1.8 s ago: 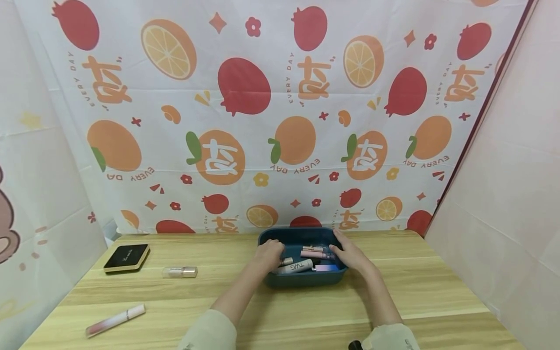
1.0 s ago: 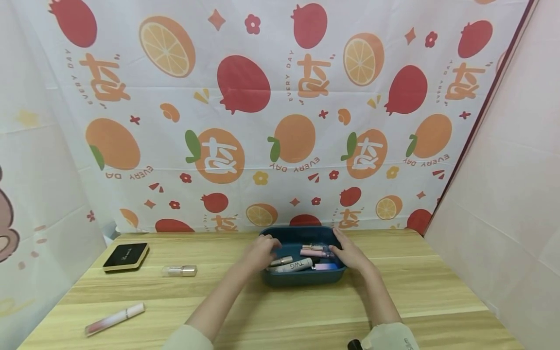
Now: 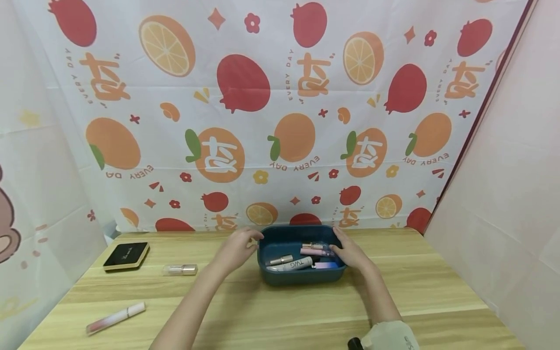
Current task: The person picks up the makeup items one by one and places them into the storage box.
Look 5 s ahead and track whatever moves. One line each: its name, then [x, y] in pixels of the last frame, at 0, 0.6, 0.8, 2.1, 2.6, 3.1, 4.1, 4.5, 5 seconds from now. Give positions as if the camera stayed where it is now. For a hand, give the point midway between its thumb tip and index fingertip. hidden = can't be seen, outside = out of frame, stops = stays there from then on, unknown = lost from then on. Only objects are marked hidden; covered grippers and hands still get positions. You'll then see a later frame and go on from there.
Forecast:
short clear lip gloss tube with metallic cap: [181, 269] [181, 269] [181, 269] [185, 268] [185, 267] [187, 266] [196, 260] [200, 257] [209, 257]
left hand: [245, 245] [224, 244] [215, 245] [168, 266] [167, 272] [169, 271] [179, 263] [184, 262] [192, 262]

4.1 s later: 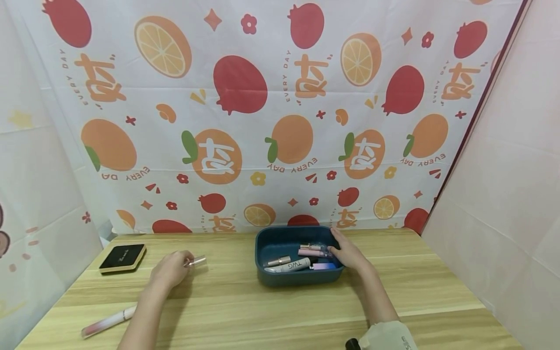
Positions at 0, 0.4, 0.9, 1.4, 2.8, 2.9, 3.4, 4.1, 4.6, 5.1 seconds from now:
short clear lip gloss tube with metallic cap: [193, 262] [197, 260] [206, 260] [214, 258] [239, 248] [241, 247] [248, 245] [258, 239] [265, 239] [276, 241]
left hand: [176, 266] [180, 264] [189, 264] [198, 264] [224, 252] [225, 251] [232, 250] [243, 243] [250, 244] [260, 245]

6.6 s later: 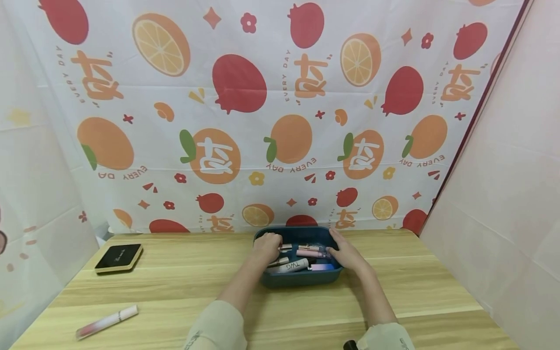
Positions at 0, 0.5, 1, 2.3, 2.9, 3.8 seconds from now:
left hand: [263, 251] [264, 249] [265, 247] [254, 242] [240, 244] [201, 253]

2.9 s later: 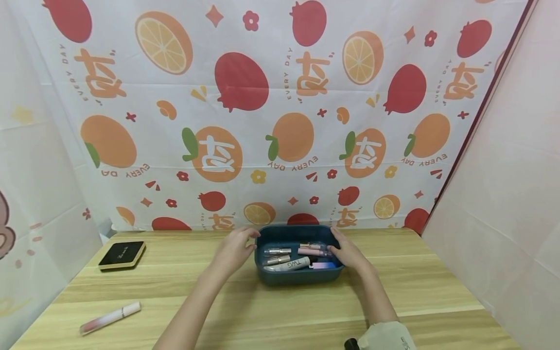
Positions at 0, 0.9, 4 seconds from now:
left hand: [242, 242] [202, 250] unknown

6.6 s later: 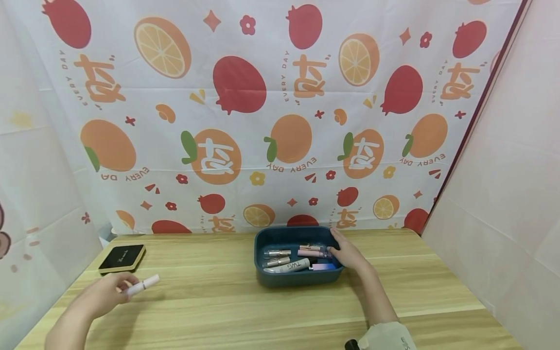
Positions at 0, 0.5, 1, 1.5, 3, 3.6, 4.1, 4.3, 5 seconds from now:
long pink gradient lip gloss with white cap: hidden hidden hidden [165, 273] [184, 268] [192, 265] [203, 264] [207, 263] [216, 260]

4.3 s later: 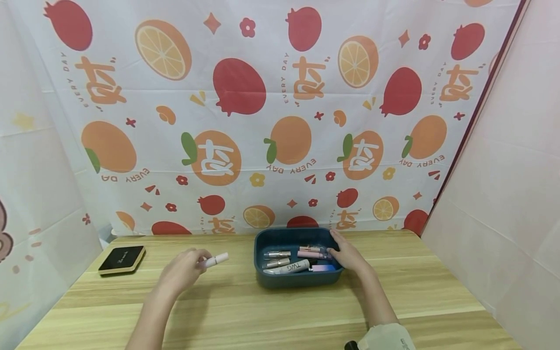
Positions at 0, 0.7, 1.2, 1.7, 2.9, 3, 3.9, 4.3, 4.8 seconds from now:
long pink gradient lip gloss with white cap: [207, 263] [216, 261] [221, 261] [228, 260] [247, 257] [249, 258] [268, 253] [274, 251] [278, 253]
left hand: [191, 267] [200, 265] [207, 265] [213, 265] [232, 261] [234, 262] [252, 255] [258, 253] [259, 255]

